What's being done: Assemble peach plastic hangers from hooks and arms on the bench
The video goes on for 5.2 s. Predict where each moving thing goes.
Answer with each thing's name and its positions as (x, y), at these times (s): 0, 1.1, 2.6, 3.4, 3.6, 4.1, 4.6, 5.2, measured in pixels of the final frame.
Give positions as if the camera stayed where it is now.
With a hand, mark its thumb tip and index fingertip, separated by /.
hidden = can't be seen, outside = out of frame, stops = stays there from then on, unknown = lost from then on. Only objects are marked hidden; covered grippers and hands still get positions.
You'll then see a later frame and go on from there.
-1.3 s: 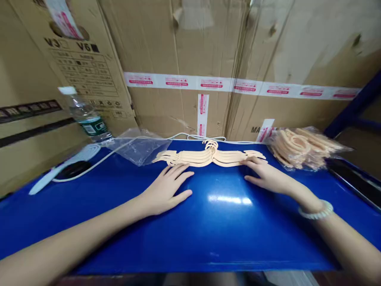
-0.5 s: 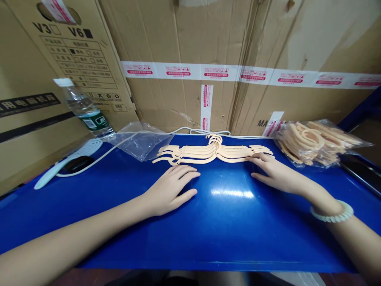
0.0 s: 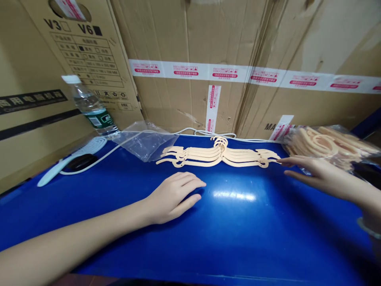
peach folding plastic hanger: (221, 160) (222, 162) (217, 163) (219, 161) (219, 162) (217, 201) (209, 202) (221, 194)
left hand: (199, 195)/(206, 187) (196, 192)/(206, 187) (196, 175)/(197, 170) (197, 174)/(195, 169) (195, 173)/(192, 167) (201, 181)/(194, 159) (204, 183)/(197, 184) (207, 199)/(216, 193)
right hand: (284, 170)/(275, 164) (258, 174)/(248, 165) (255, 179)/(247, 177) (258, 174)/(254, 160) (260, 172)/(253, 164) (242, 185)/(249, 178) (235, 224)/(217, 207) (236, 206)/(222, 192)

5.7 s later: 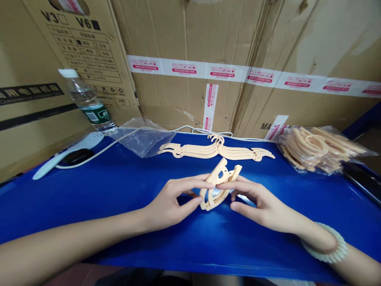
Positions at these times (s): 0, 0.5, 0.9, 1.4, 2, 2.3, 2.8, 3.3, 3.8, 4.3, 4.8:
left hand: (202, 197)/(216, 187) (204, 202)/(211, 196) (203, 199)/(210, 199) (204, 203)/(212, 205) (207, 207)/(208, 207) (203, 204)/(216, 199) (202, 202)/(220, 184) (203, 198)/(211, 197) (205, 203)/(216, 190) (208, 204)/(216, 174) (205, 202)/(210, 185)
right hand: (230, 204)/(217, 187) (231, 203)/(217, 187) (231, 203)/(217, 186) (232, 199)/(218, 185) (232, 203)/(218, 190) (232, 210)/(217, 193) (231, 206)/(218, 192) (232, 212)/(218, 195) (233, 208)/(219, 200) (229, 186)/(221, 175) (234, 183)/(225, 169)

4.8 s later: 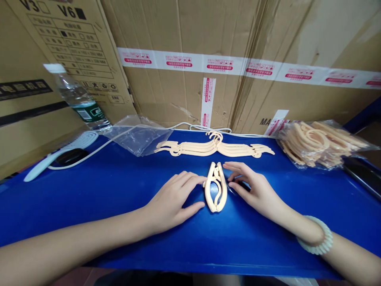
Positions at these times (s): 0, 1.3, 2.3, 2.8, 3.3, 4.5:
left hand: (203, 201)/(208, 183) (187, 188)/(207, 183) (187, 178)/(197, 171) (188, 181)/(198, 171) (188, 182)/(198, 172) (188, 170)/(191, 162)
right hand: (233, 181)/(224, 166) (232, 189)/(217, 180) (248, 169)/(243, 153) (247, 168)/(241, 153) (251, 161)/(249, 162) (255, 166)/(248, 163)

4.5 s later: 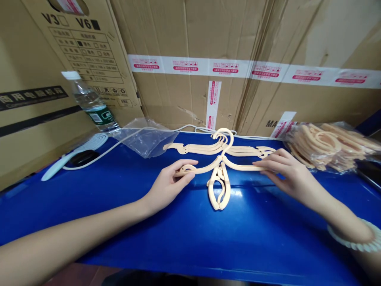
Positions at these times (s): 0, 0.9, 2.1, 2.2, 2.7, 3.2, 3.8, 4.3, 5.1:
peach folding plastic hanger: (221, 159) (220, 152) (218, 205) (218, 205) (226, 196) (226, 196) (224, 194) (223, 200) (241, 185)
left hand: (195, 173)/(198, 165) (193, 168)/(195, 160) (207, 187)/(194, 191) (208, 190)/(199, 193) (210, 203)/(217, 192) (212, 210)/(225, 191) (209, 200)/(218, 185) (209, 205)/(223, 192) (209, 228)/(224, 208)
right hand: (263, 170)/(254, 167) (258, 166)/(254, 159) (235, 210)/(218, 197) (235, 209)/(219, 194) (239, 201)/(224, 189) (240, 211)/(225, 193) (240, 210)/(228, 191) (239, 211)/(224, 195) (243, 198)/(235, 173)

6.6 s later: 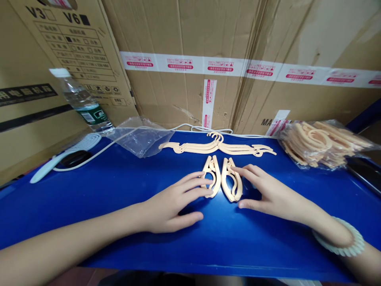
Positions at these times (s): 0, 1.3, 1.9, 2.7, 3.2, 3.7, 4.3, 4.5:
peach folding plastic hanger: (218, 149) (218, 149) (222, 151) (234, 140) (223, 146) (215, 154) (211, 147) (212, 149)
left hand: (201, 216)/(216, 195) (195, 180)/(200, 178) (194, 180)/(200, 178) (194, 177)/(197, 173) (185, 162)/(177, 145) (190, 168)/(191, 162) (188, 163)/(189, 159) (188, 165)/(189, 159)
right hand: (237, 203)/(230, 168) (248, 172)/(248, 153) (253, 163)/(246, 159) (262, 159)/(267, 160) (260, 164)/(258, 162) (261, 165)/(248, 163) (254, 166)/(248, 151) (256, 162)/(251, 154)

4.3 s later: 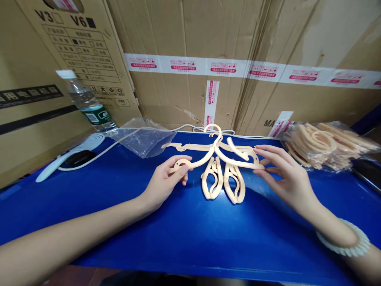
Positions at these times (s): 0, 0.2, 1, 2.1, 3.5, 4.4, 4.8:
peach folding plastic hanger: (212, 180) (212, 180) (212, 180) (212, 180) (208, 179) (197, 171) (198, 170)
peach folding plastic hanger: (234, 184) (234, 184) (234, 184) (234, 184) (231, 183) (217, 174) (216, 174)
peach folding plastic hanger: (215, 149) (216, 151) (213, 191) (219, 189) (255, 184) (236, 176) (236, 175)
left hand: (191, 164)/(191, 161) (191, 166)/(191, 160) (201, 180)/(196, 160) (205, 197)/(212, 180) (207, 238)/(227, 210) (206, 222)/(219, 185) (199, 197)/(204, 185)
right hand: (257, 168)/(251, 152) (260, 164)/(254, 155) (234, 198)/(224, 188) (237, 202)/(223, 183) (260, 208)/(242, 174) (240, 195)/(233, 173) (242, 194)/(235, 175)

